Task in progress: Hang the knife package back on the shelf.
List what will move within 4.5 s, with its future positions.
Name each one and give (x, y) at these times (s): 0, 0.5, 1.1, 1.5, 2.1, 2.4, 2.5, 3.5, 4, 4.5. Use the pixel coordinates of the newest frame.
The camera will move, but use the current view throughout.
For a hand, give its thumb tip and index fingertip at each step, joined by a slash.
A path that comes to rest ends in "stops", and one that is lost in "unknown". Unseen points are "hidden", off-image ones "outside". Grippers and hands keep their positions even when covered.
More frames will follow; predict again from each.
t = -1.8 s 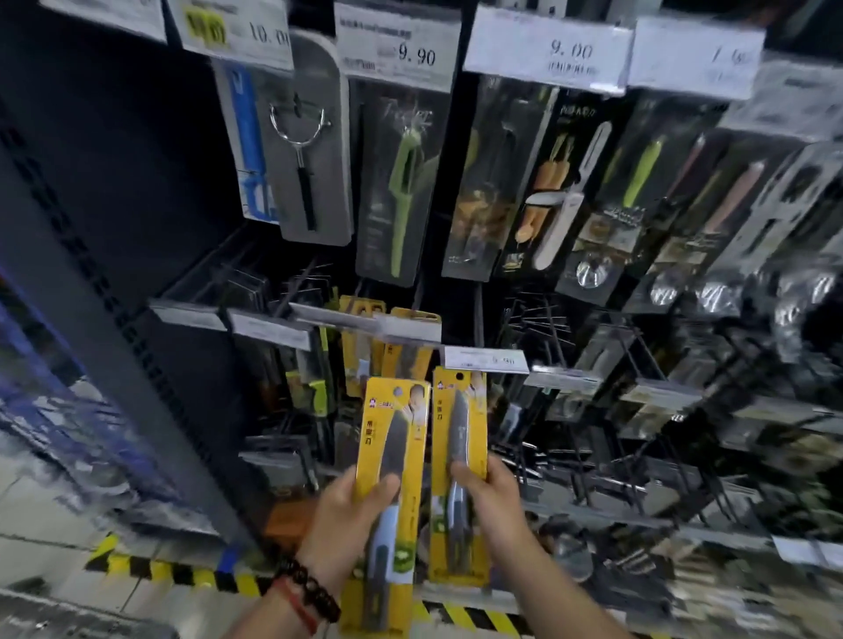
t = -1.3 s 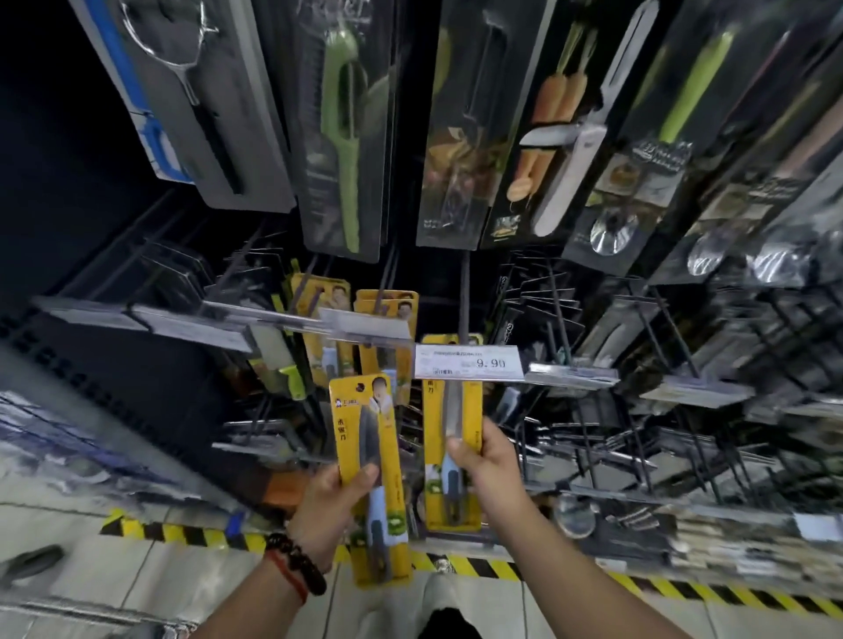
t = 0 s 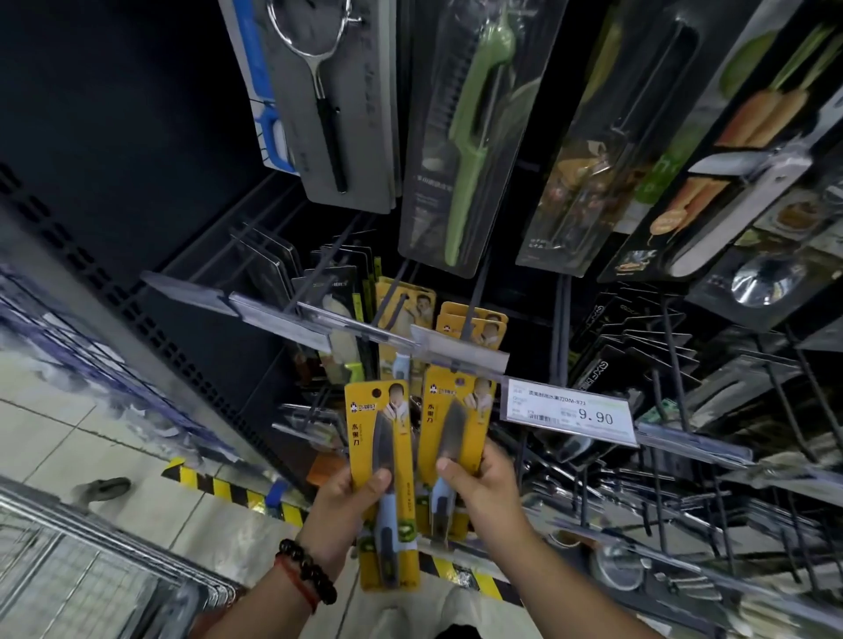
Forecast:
yellow fruit knife package: (450, 455) (435, 462) (438, 438) (436, 434) (433, 443) (430, 445) (429, 446) (419, 448) (432, 438) (441, 427)
yellow fruit knife package: (383, 484) (373, 479) (373, 479) (368, 478) (371, 482) (367, 484) (365, 485) (354, 491) (358, 497) (356, 502)
left hand: (388, 474)/(398, 468) (374, 462)/(391, 459) (375, 462)/(392, 462) (368, 461)/(386, 461) (371, 465)/(388, 463) (367, 465)/(385, 465) (365, 465)/(385, 463) (354, 470)/(375, 464) (358, 473)/(378, 469) (357, 478)/(380, 475)
right hand: (441, 462)/(440, 445) (429, 454)/(426, 433) (435, 421)/(434, 408) (434, 419)/(432, 406) (431, 428)/(434, 403) (432, 425)/(431, 401) (437, 418)/(431, 400) (430, 421)/(423, 408) (443, 405)/(436, 393) (443, 399)/(445, 385)

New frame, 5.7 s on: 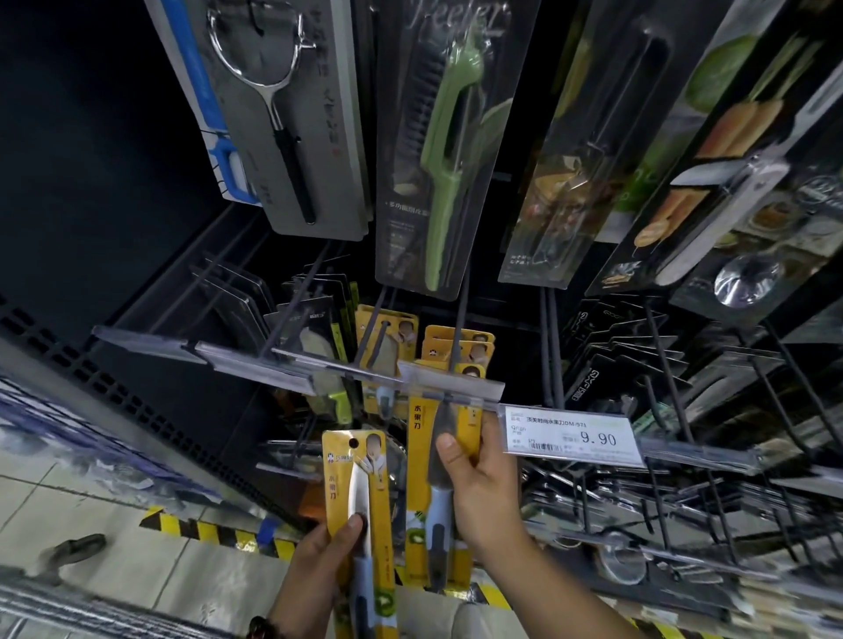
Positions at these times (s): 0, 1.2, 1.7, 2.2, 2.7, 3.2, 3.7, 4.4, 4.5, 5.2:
yellow fruit knife package: (441, 481) (460, 368) (456, 350) stops
yellow fruit knife package: (361, 534) (368, 522) (428, 506) (437, 463) (435, 456) (434, 463) (442, 474) (433, 473) (421, 479) (423, 464)
left hand: (359, 516)/(374, 516) (382, 508)/(388, 507) (437, 482)/(452, 485) (397, 492)/(387, 469) (405, 417)/(368, 342) (388, 364)/(374, 328) (388, 369)/(375, 335) (384, 368)/(367, 339) stops
right hand: (434, 435)/(443, 401) (459, 372)/(466, 385) (440, 456)/(437, 460) (450, 417)/(450, 422) (449, 407)/(444, 410) (444, 402)/(439, 396) (455, 406)/(453, 391) (443, 407)/(438, 398) (433, 406)/(433, 389) (431, 409)/(432, 389)

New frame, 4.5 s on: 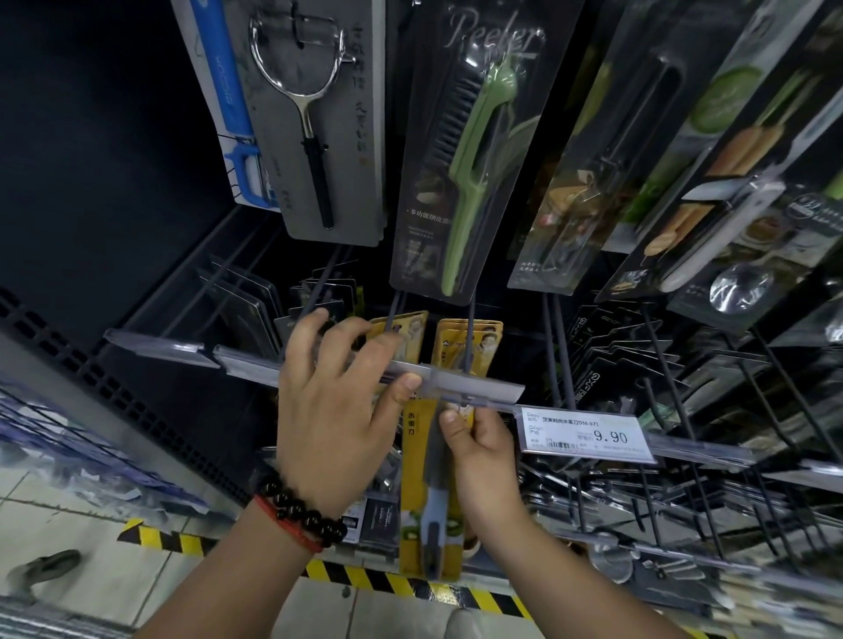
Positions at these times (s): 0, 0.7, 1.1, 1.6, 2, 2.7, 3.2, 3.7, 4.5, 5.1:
yellow fruit knife package: (433, 481) (432, 470) (424, 453) (428, 485) (419, 483) (440, 484) (445, 480) (448, 488) (452, 390) (448, 375)
left hand: (405, 367)/(386, 341) (405, 370)/(385, 343) (405, 370)/(382, 342) (406, 371)/(382, 341) (407, 373)/(384, 339) (406, 371)/(386, 338) (406, 372)/(386, 339) (405, 371)/(385, 339) (403, 369)/(384, 338) (346, 523)/(340, 477)
right hand: (445, 409)/(442, 392) (442, 412)/(442, 392) (434, 403)/(432, 395) (444, 417)/(439, 397) (438, 408)/(432, 390) (462, 425)/(461, 399) (461, 428)/(459, 438) (467, 418)/(459, 428) (446, 379)/(474, 387) (477, 481)/(471, 471)

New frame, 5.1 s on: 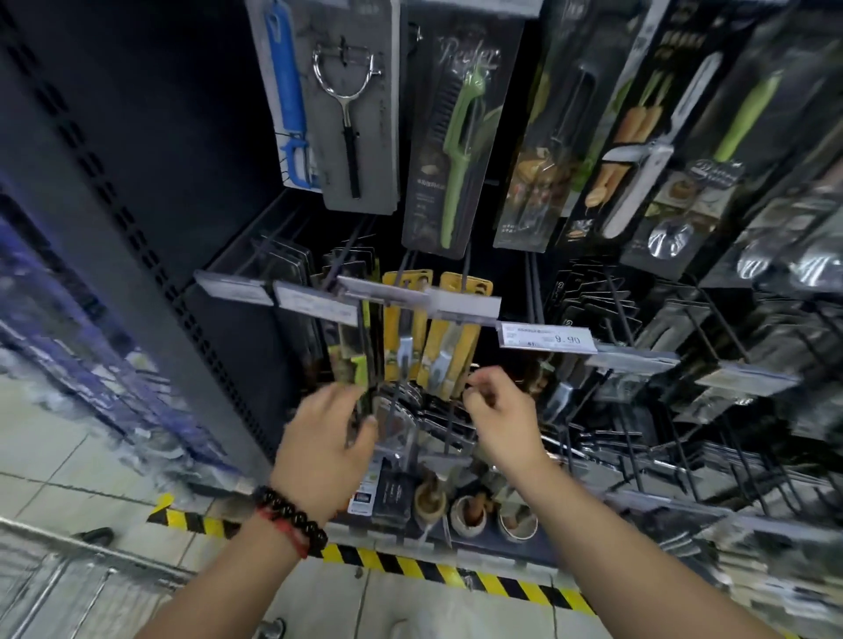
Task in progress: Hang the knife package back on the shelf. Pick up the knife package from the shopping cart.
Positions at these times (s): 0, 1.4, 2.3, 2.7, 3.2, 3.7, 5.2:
left hand: (369, 411)/(363, 384) outside outside outside outside outside outside
right hand: (469, 389)/(465, 381) outside outside outside outside outside outside

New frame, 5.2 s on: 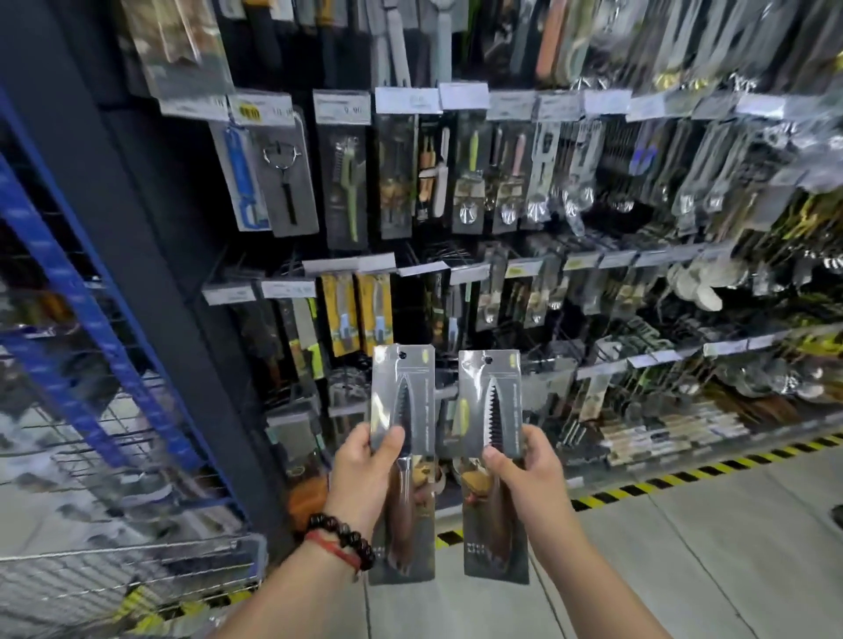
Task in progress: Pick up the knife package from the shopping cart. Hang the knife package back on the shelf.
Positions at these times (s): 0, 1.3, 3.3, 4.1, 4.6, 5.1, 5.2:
gray serrated knife package: (493, 464) (429, 326) (411, 285) (409, 277) stops
gray serrated knife package: (402, 461) (402, 369) (407, 356) (421, 346) (424, 334) stops
left hand: (406, 417)/(398, 422) (401, 337)/(378, 348) (404, 339)/(405, 331) (412, 341)/(405, 333) (398, 342)/(394, 335) (393, 266)/(372, 250) (393, 265)/(372, 253)
right hand: (482, 447)/(498, 435) (424, 314)/(421, 307) (416, 297)/(415, 297) (424, 320)/(426, 312) (425, 296)/(419, 295) (425, 299)/(426, 302) (426, 297)/(427, 299)

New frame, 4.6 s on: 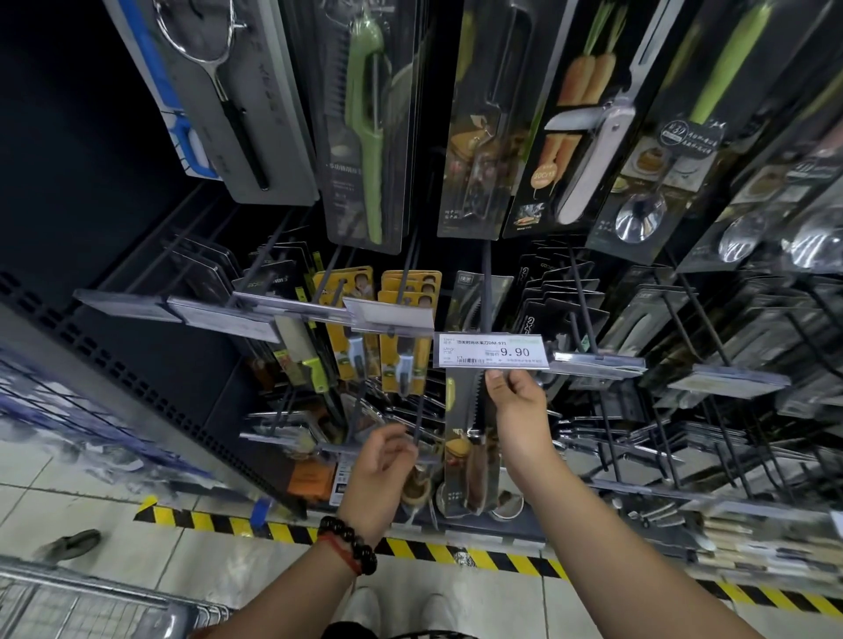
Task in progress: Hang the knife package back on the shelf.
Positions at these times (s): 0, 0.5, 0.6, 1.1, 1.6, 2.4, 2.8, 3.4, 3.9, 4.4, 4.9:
gray serrated knife package: (470, 428) (469, 433) (469, 432) (469, 427) (464, 424) (471, 427) (470, 425) (470, 427) (470, 378) (474, 337) (475, 337)
left hand: (416, 442)/(415, 426) (433, 327)/(401, 276) (433, 325)/(401, 281) (431, 324)/(401, 284) (433, 325)/(401, 286) (434, 325)/(400, 286) (432, 323)/(399, 284) (434, 320)/(401, 282) (434, 320)/(403, 284) (430, 327)/(405, 282) (309, 477)/(297, 444)
right hand: (491, 367)/(478, 368) (489, 376)/(487, 393) (492, 374)/(490, 390) (489, 374)/(478, 374) (486, 369)/(474, 360) (496, 378)/(485, 370) (488, 377)/(482, 358) (490, 375)/(482, 367) (498, 344)/(498, 354) (494, 322)/(489, 328) (395, 434)/(391, 418)

